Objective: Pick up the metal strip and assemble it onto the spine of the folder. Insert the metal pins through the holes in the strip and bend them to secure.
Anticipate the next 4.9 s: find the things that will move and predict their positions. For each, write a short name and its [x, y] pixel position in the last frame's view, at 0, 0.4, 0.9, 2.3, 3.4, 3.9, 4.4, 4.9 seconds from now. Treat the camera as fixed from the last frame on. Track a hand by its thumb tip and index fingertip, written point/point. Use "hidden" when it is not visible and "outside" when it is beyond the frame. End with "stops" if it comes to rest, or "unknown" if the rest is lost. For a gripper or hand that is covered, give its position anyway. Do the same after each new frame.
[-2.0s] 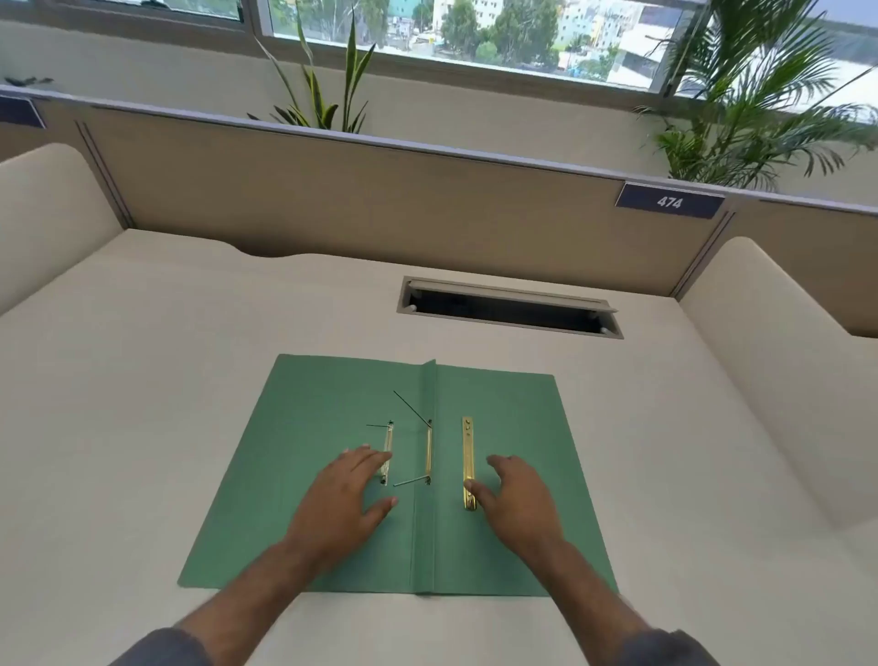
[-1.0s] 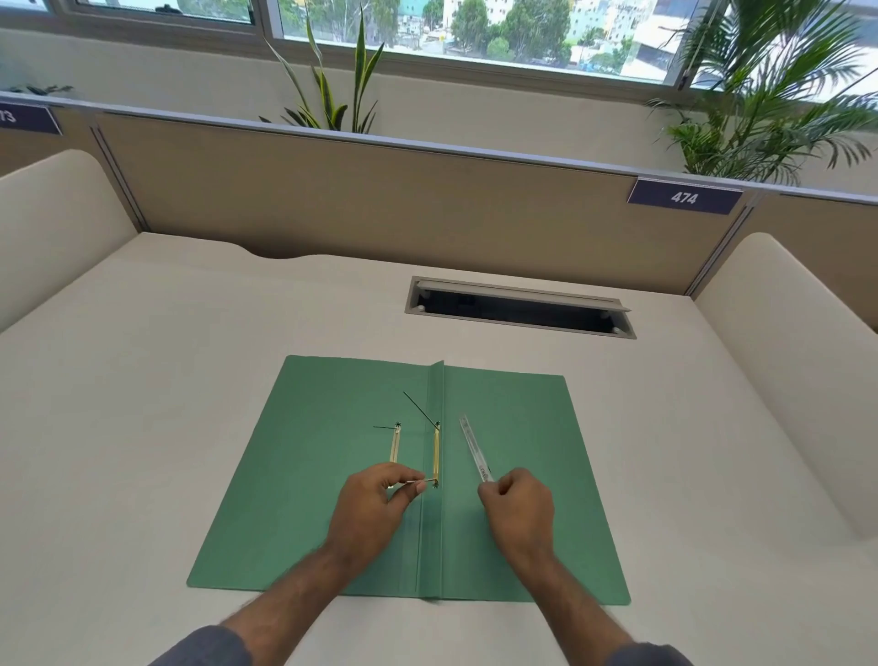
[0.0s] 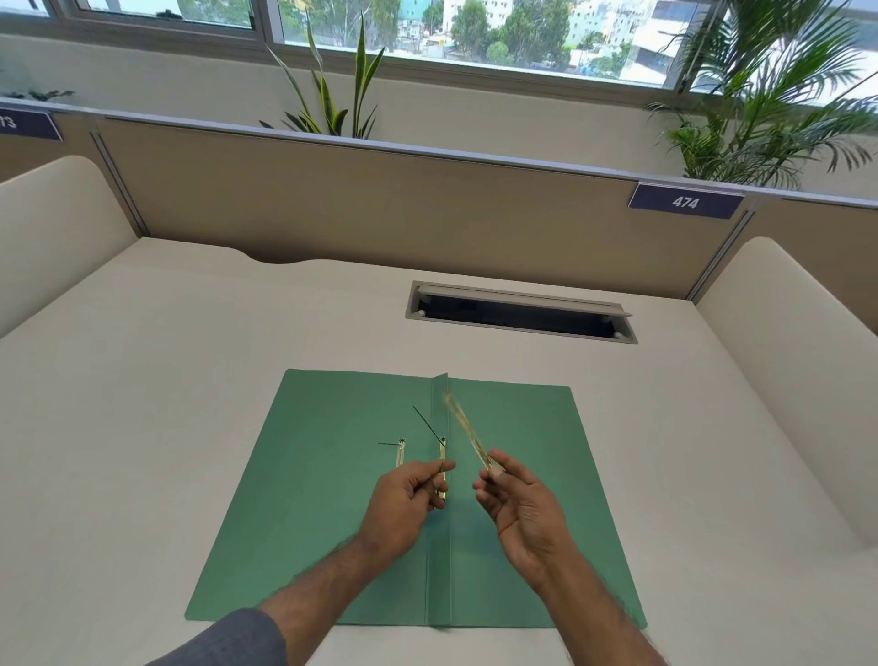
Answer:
gold metal strip: [469, 434] [443, 439] [441, 441] [416, 470] [422, 478] [428, 480] [432, 484] [443, 473]
left hand: [433, 479]/[453, 464] [434, 483]/[455, 482] [441, 486]/[449, 503] [406, 460]/[424, 450] [413, 468]/[431, 462] [417, 470]/[436, 461] [423, 471]/[438, 457] [440, 484]/[439, 451]
right hand: [488, 472]/[485, 457] [450, 497]/[442, 470] [451, 498]/[448, 461] [425, 423]/[417, 410] [427, 441]/[422, 449] [435, 439]/[432, 448] [443, 442]/[432, 441] [442, 500]/[448, 454]

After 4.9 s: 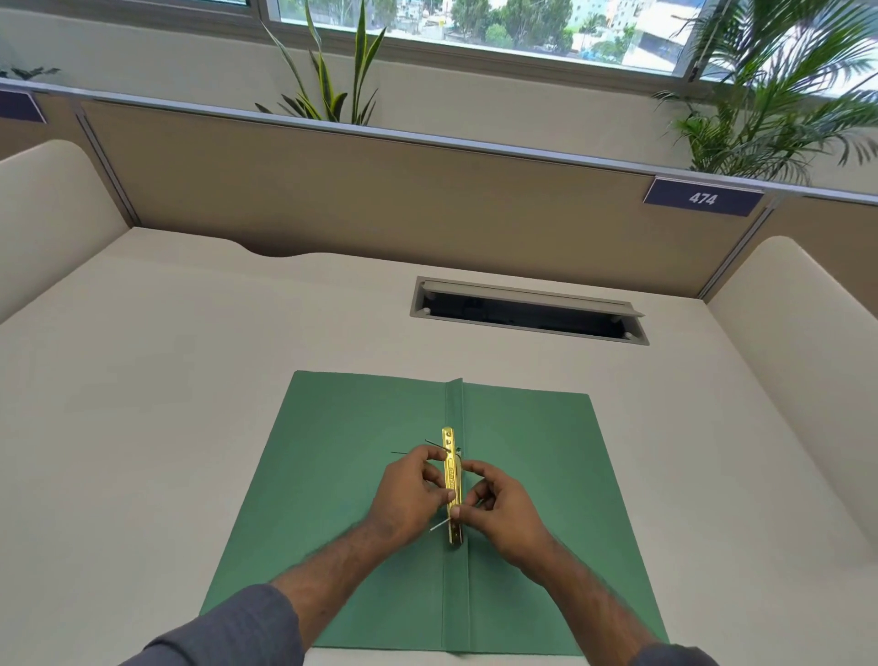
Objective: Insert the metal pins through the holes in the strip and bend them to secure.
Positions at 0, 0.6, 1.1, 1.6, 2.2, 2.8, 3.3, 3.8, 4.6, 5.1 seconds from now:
left hand: [449, 496]/[449, 460] [449, 499]/[454, 449] [456, 496]/[455, 450] [462, 507]/[454, 453] [462, 507]/[454, 454] [459, 508]/[453, 467] [457, 508]/[452, 463] [474, 508]/[453, 456] [474, 517]/[452, 463] [472, 508]/[457, 452]
right hand: [452, 514]/[459, 465] [447, 493]/[459, 459] [476, 532]/[466, 519] [465, 547]/[454, 545] [472, 548]/[465, 547] [463, 454]/[468, 436] [466, 432]/[465, 434] [463, 438]/[457, 437] [454, 433]/[457, 417] [474, 466]/[471, 461]

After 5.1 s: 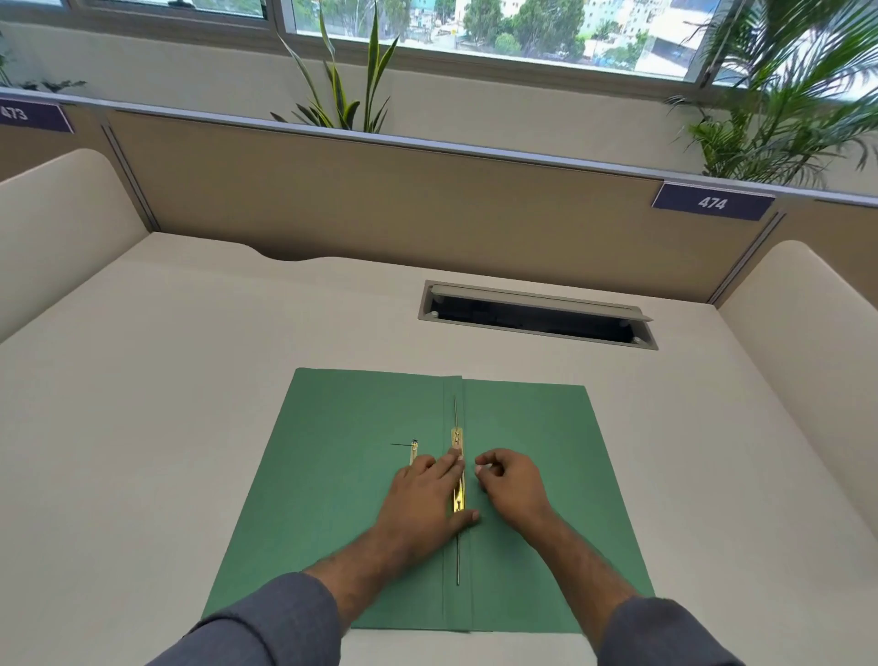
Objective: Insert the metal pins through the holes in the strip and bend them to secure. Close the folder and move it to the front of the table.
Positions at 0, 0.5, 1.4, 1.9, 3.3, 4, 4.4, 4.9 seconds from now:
green folder: [447, 494] [447, 494] [448, 496] [519, 491] [486, 489] [435, 372] [369, 308] [339, 302]
left hand: [477, 508]/[462, 453] [334, 487]/[309, 457] [331, 378]/[337, 372] [495, 455]/[487, 424] [427, 525]/[430, 461] [356, 403]/[349, 365] [298, 367]/[310, 307] [270, 334]/[280, 308]
right hand: [479, 467]/[476, 462] [458, 531]/[467, 485] [452, 493]/[467, 477] [565, 361]/[532, 367] [534, 506]/[568, 488] [506, 447]/[519, 416] [444, 371]/[440, 329] [391, 349]/[396, 335]

